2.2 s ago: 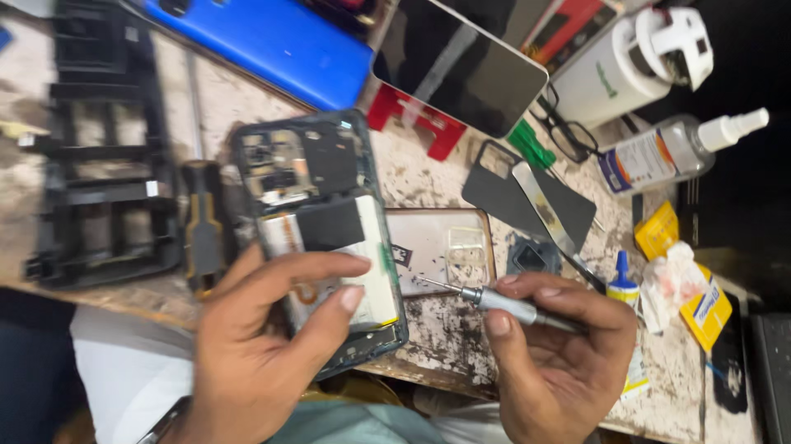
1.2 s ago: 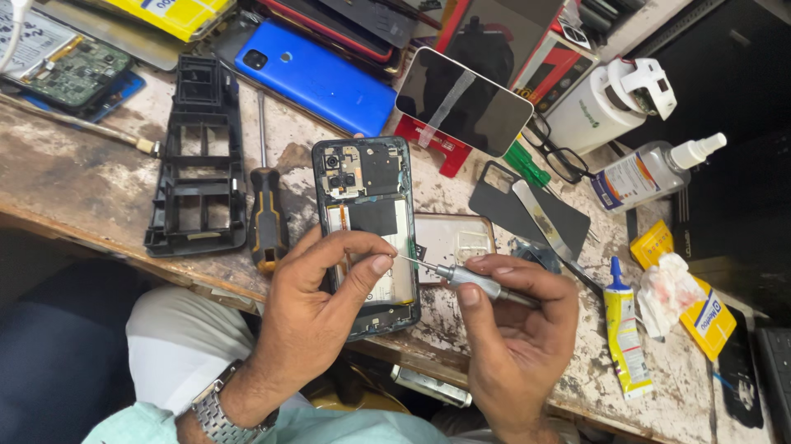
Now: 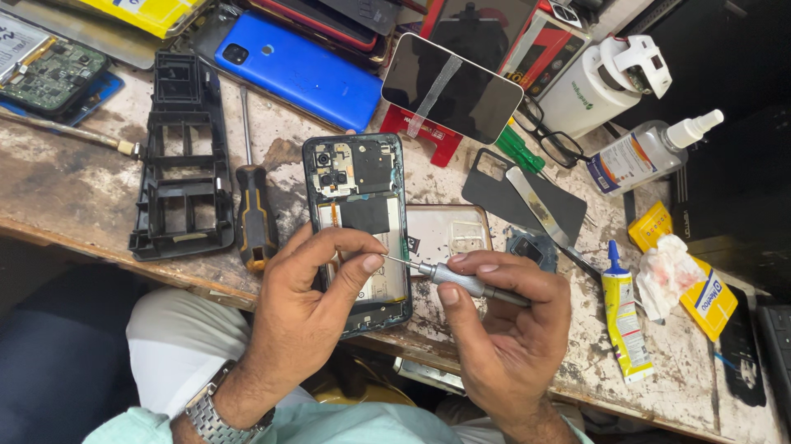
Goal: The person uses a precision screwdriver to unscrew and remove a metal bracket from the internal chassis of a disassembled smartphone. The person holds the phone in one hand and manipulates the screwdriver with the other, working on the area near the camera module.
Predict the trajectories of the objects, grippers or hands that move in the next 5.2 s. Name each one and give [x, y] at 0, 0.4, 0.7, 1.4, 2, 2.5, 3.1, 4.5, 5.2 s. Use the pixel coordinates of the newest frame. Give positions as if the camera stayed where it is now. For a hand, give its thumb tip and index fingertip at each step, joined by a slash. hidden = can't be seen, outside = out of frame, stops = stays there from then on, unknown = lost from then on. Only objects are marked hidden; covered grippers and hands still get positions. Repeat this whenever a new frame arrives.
disassembled smartphone with exposed battery: [358, 234] [356, 234] [332, 206] [330, 205] [333, 207] [333, 209] [334, 208] [326, 221] [355, 236]
silver precision screwdriver: [459, 281] [489, 282] [474, 302] [455, 302] [444, 296] [439, 296] [443, 291] [482, 255] [454, 266]
left hand: [375, 259]/[376, 252] [372, 256]/[377, 227] [351, 255]/[352, 187] [352, 257]/[351, 189] [351, 261]/[355, 193] [353, 256]/[353, 193] [354, 257]/[354, 194] [336, 257]/[340, 204] [381, 265]/[386, 242]
right hand: [451, 290]/[493, 272] [482, 291]/[528, 277] [467, 311]/[499, 296] [448, 308]/[474, 299] [436, 301]/[459, 296] [459, 331]/[454, 292] [445, 311]/[471, 304] [476, 262]/[487, 252] [454, 282]/[468, 263]

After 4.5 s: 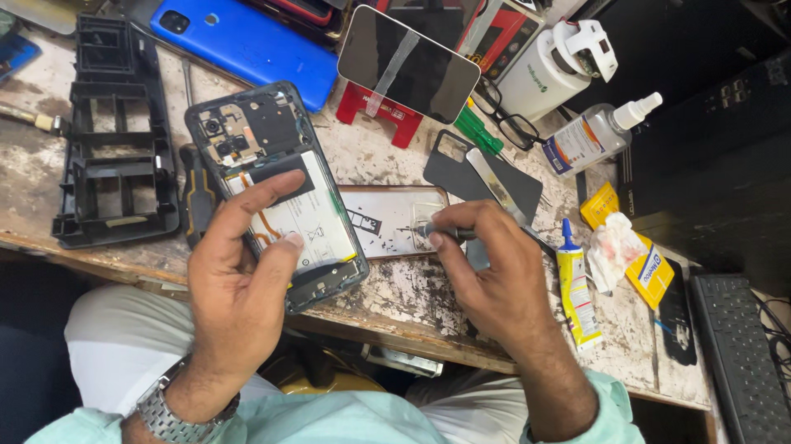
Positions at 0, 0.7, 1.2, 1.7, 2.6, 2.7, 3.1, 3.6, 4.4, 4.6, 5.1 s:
disassembled smartphone with exposed battery: [278, 200] [310, 214] [309, 214] [330, 230] [331, 233] [331, 235] [336, 236] [340, 236] [366, 236] [370, 237] [329, 222]
silver precision screwdriver: [442, 231] [413, 241] [407, 246] [413, 235] [338, 209] [317, 207] [345, 193] [355, 192] [425, 212] [440, 216] [476, 226]
left hand: [291, 237]/[292, 181] [339, 244]/[344, 220] [334, 239]/[342, 223] [323, 258]/[354, 221] [321, 263]/[351, 232] [321, 266]/[350, 234] [332, 266]/[360, 235] [338, 260]/[361, 232] [364, 261]/[379, 227] [370, 260]/[391, 227] [331, 244]/[352, 207]
right hand: [437, 238]/[447, 228] [414, 257]/[427, 236] [409, 259]/[420, 241] [420, 251]/[434, 233] [357, 233]/[349, 217] [345, 238]/[327, 222] [351, 201]/[385, 176] [372, 204]/[430, 209] [368, 204]/[404, 165] [367, 191]/[402, 165] [461, 233]/[467, 213]

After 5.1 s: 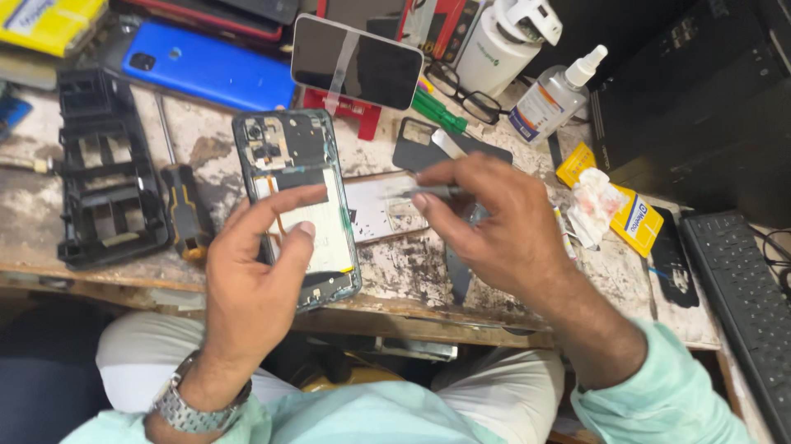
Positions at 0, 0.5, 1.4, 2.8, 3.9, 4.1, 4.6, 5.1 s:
disassembled smartphone with exposed battery: [298, 210] [309, 218] [334, 230] [346, 239] [339, 242] [336, 243] [339, 236] [322, 232]
silver precision screwdriver: [433, 191] [425, 216] [410, 240] [417, 211] [411, 202] [403, 199] [405, 195] [418, 175]
left hand: [304, 229]/[318, 193] [318, 224]/[327, 207] [350, 242]/[358, 230] [348, 261]/[362, 216] [340, 264]/[354, 224] [342, 258]/[356, 216] [339, 260]/[355, 219] [325, 254]/[338, 213]
right hand: [420, 200]/[423, 182] [411, 225]/[417, 207] [407, 250]/[414, 232] [419, 227]/[415, 205] [412, 228]/[420, 185] [404, 219]/[412, 180] [415, 198]/[453, 196] [404, 186]/[407, 167]

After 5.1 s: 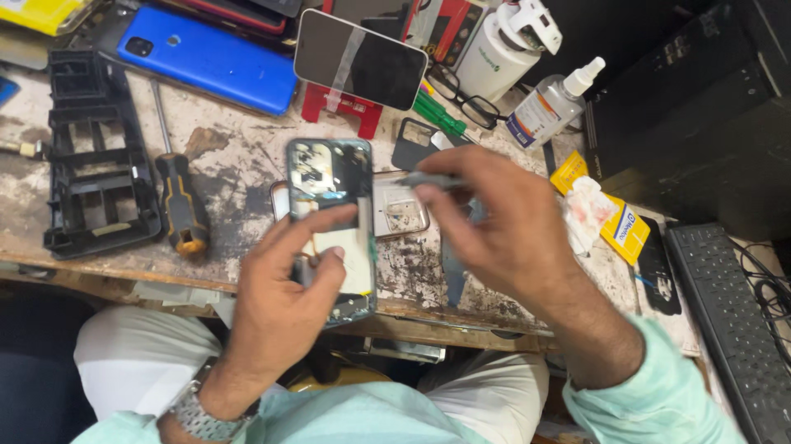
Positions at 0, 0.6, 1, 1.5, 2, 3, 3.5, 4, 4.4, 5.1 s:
disassembled smartphone with exposed battery: [332, 232] [286, 215] [312, 222] [324, 225] [328, 225] [280, 186] [282, 183] [276, 184] [277, 182] [283, 183]
silver precision screwdriver: [435, 180] [427, 212] [415, 230] [403, 246] [405, 247] [434, 264] [417, 258] [403, 253] [383, 248] [407, 243]
left hand: [334, 254]/[350, 213] [292, 234]/[298, 196] [327, 230]/[334, 209] [339, 237]/[344, 226] [340, 234]/[342, 224] [335, 252]/[267, 149] [334, 254]/[272, 151] [331, 256]/[268, 153] [335, 257]/[267, 150] [335, 253]/[272, 148]
right hand: [421, 190]/[425, 171] [416, 218]/[427, 203] [414, 238]/[421, 223] [403, 261]/[411, 242] [403, 259]/[411, 240] [431, 270]/[436, 256] [412, 267]/[413, 251] [418, 276]/[420, 247] [405, 271]/[393, 253] [408, 244]/[407, 216]

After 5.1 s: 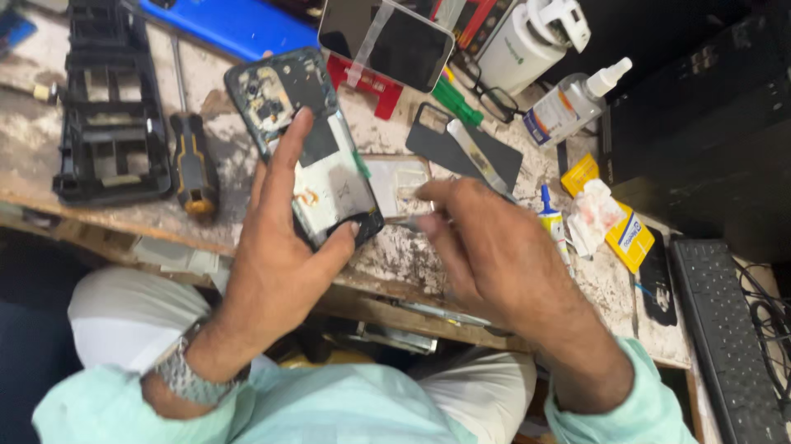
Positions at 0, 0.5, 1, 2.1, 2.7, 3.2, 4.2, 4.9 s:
disassembled smartphone with exposed battery: [305, 150] [302, 146] [286, 147] [343, 180] [294, 150] stops
silver precision screwdriver: [423, 222] [421, 219] [442, 204] [437, 223] [425, 235] [419, 226] [408, 218] [405, 209]
left hand: [349, 227]/[298, 113] [344, 222]/[294, 106] [329, 199]/[293, 113] [360, 204]/[370, 195] [330, 213]/[308, 125] stops
right hand: [423, 223]/[426, 194] [409, 233]/[414, 208] [434, 200]/[442, 190] [436, 233]/[454, 212] [431, 242]/[443, 230] [425, 233]/[434, 226] [414, 238]/[418, 202] [409, 221]/[408, 193]

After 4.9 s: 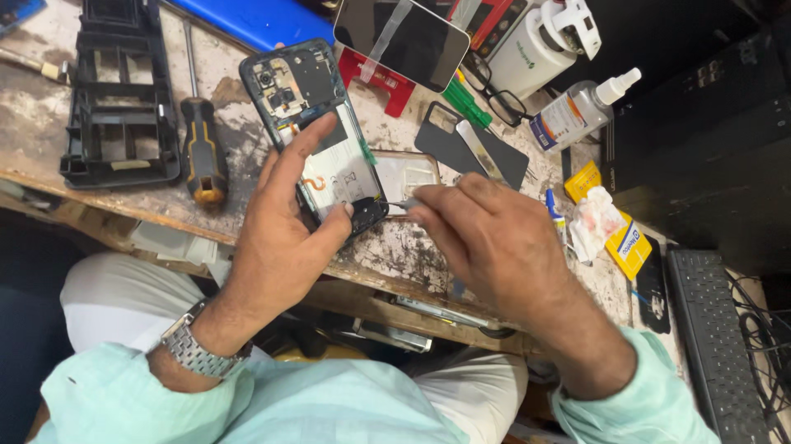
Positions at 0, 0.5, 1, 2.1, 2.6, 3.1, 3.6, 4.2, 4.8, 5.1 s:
disassembled smartphone with exposed battery: [314, 143] [302, 144] [309, 139] [285, 134] [329, 162] [341, 170] [326, 152] [303, 132] [308, 132] [301, 131]
silver precision screwdriver: [417, 205] [413, 208] [414, 197] [452, 204] [432, 215] [435, 217] [449, 225] [390, 247] [389, 238] [375, 240]
left hand: [343, 208]/[328, 121] [336, 205]/[314, 114] [337, 207]/[318, 115] [322, 194]/[316, 119] [360, 196]/[365, 182] [362, 197]/[369, 191] [337, 177]/[347, 139] [324, 204]/[320, 107] [327, 206]/[323, 110] [321, 200]/[314, 108]
right hand: [420, 217]/[420, 190] [425, 231]/[410, 192] [413, 200]/[412, 168] [452, 207]/[466, 189] [433, 225]/[454, 208] [436, 231]/[456, 216] [446, 233]/[471, 221] [398, 260]/[407, 251] [389, 253]/[388, 216] [394, 263]/[376, 231]

